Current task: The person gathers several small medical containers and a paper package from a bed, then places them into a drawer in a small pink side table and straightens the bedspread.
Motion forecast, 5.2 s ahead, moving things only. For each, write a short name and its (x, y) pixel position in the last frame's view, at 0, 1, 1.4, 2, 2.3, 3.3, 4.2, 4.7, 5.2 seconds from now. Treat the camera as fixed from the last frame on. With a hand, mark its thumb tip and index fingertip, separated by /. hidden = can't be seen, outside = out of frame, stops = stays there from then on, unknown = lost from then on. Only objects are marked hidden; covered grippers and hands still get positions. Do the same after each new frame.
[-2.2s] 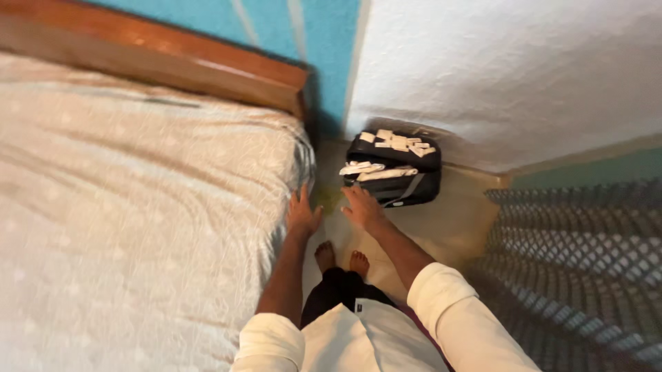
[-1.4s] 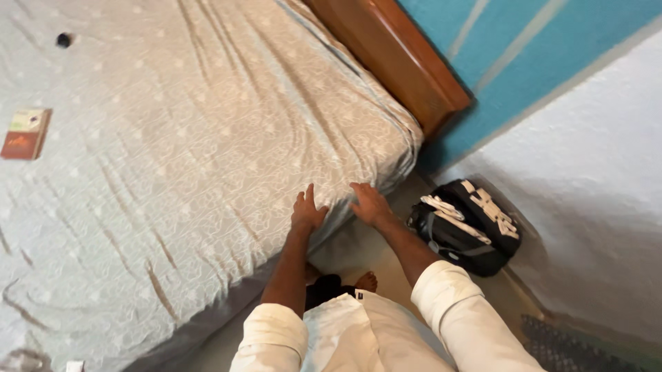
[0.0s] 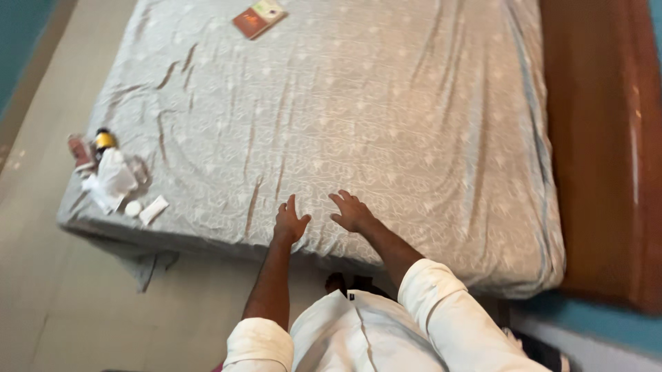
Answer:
left hand: (310, 217)/(291, 194) (243, 252)/(215, 242) (212, 250)/(186, 241) (161, 262)/(139, 253) (142, 258)/(119, 248) (105, 223)/(85, 212) (79, 189)/(69, 174) (83, 185)/(75, 169) (93, 178)/(87, 162)
right hand: (333, 217)/(332, 195) (257, 237)/(240, 218) (229, 237)/(212, 218) (176, 238)/(160, 220) (151, 233)/(137, 215) (113, 207)/(105, 189) (90, 179)/(89, 160) (92, 174)/(92, 154) (103, 168)/(107, 149)

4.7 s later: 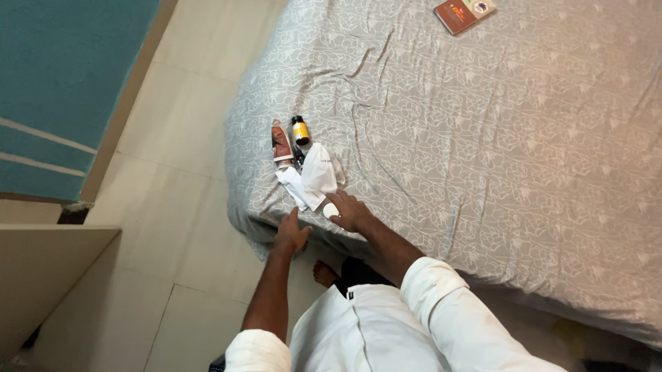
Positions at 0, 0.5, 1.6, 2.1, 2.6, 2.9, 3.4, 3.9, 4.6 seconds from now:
reddish-brown printed packet: (280, 144) (280, 144) (280, 144) (284, 146) (279, 156) (267, 160) (287, 186) (291, 189) (306, 188)
dark bottle with yellow label: (300, 131) (300, 131) (300, 131) (300, 131) (309, 136) (313, 142) (305, 177) (311, 182) (327, 189)
left hand: (310, 229)/(295, 206) (313, 217)/(299, 196) (292, 174)/(284, 163) (285, 152)/(271, 146) (282, 160)/(277, 159) (272, 163)/(270, 163) (292, 192)/(289, 193) (296, 194)/(291, 192) (310, 196)/(304, 188)
right hand: (332, 221)/(328, 194) (327, 208)/(327, 184) (310, 175)/(310, 164) (299, 153)/(303, 138) (296, 148)/(298, 138) (307, 149)/(311, 137) (300, 183)/(310, 167) (307, 187)/(317, 174) (323, 194)/(336, 184)

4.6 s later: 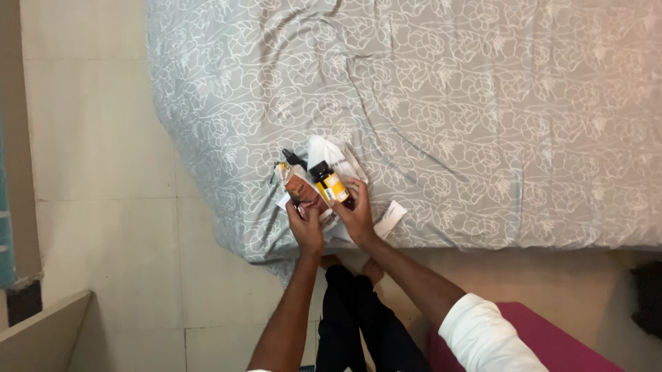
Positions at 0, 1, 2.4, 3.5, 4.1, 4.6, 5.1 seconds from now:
reddish-brown printed packet: (303, 191) (368, 241) outside outside outside outside outside
dark bottle with yellow label: (331, 183) (396, 254) outside outside outside outside outside
left hand: (313, 206)/(301, 195) (367, 256)/(368, 247) outside outside outside outside outside
right hand: (334, 202)/(346, 180) (392, 276)/(397, 248) outside outside outside outside outside

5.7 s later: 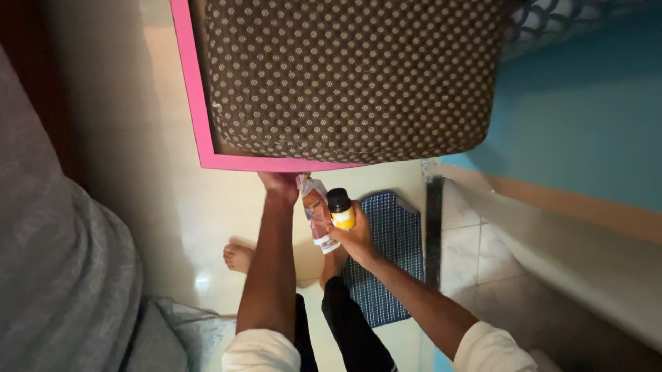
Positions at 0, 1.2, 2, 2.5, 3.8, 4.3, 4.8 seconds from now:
reddish-brown printed packet: (318, 213) (333, 220) (307, 252) (271, 235) (291, 228) (283, 225) (283, 225)
dark bottle with yellow label: (341, 209) (357, 217) (336, 259) (293, 244) (311, 219) stops
pink-fronted drawer: hidden (330, 170) (306, 207) (302, 228) (285, 219) stops
left hand: (257, 152)/(281, 140) (273, 163)/(281, 157) (281, 246)/(272, 220) (272, 287)/(268, 255) (267, 296)/(256, 268) (174, 306)/(147, 287) outside/(44, 364)
right hand: (327, 229)/(336, 209) (340, 234)/(350, 219) (317, 276)/(330, 254) (288, 262)/(301, 236) (292, 257)/(296, 238) (171, 307)/(151, 278) outside/(25, 357)

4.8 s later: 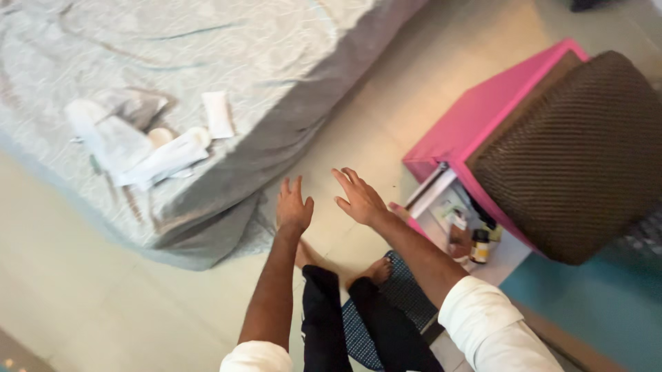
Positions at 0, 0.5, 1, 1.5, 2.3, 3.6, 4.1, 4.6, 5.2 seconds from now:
short white sachet: (217, 115) (217, 115) (217, 115) (235, 117) (269, 136) (438, 241) (435, 235) (439, 228) (438, 222)
long white sachet: (171, 158) (171, 158) (194, 138) (208, 122) (246, 156) (419, 243) (422, 228) (419, 231) (428, 227)
left hand: (310, 200)/(299, 176) (204, 168)/(188, 146) (185, 156)/(166, 130) (205, 132)/(196, 125) (245, 143)/(239, 132) (426, 238)/(422, 224) (422, 230)/(419, 213) (416, 226)/(413, 210) (410, 224)/(411, 218)
right hand: (337, 200)/(336, 169) (239, 172)/(228, 139) (228, 141)/(217, 116) (234, 134)/(237, 110) (262, 154)/(259, 141) (434, 248)/(438, 241) (434, 249)/(437, 236) (444, 249)/(447, 238) (423, 233)/(424, 237)

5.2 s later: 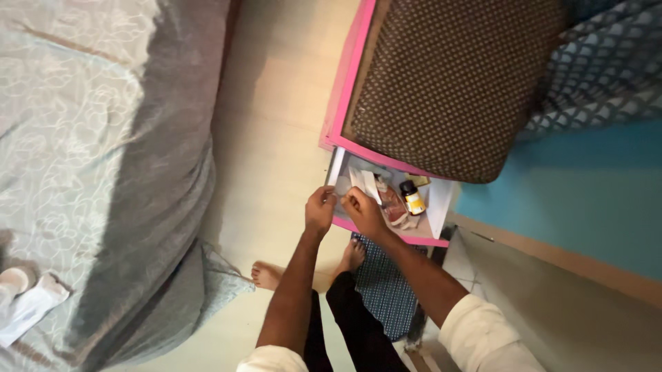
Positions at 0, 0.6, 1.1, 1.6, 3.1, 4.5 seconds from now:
long white sachet: (33, 310) (33, 310) (33, 310) (33, 310) (44, 296) (139, 286)
round cream-lidded container: (14, 280) (14, 280) (14, 280) (14, 280) (30, 272) (120, 274)
left hand: (334, 195)/(333, 187) (257, 221)/(256, 215) (153, 259)/(153, 254) (44, 311)/(41, 308) (46, 304)/(23, 309) (140, 292)/(123, 291)
right hand: (343, 200)/(348, 203) (254, 228)/(250, 202) (141, 279)/(126, 244) (60, 313)/(48, 281) (47, 275)/(46, 258) (137, 275)/(124, 260)

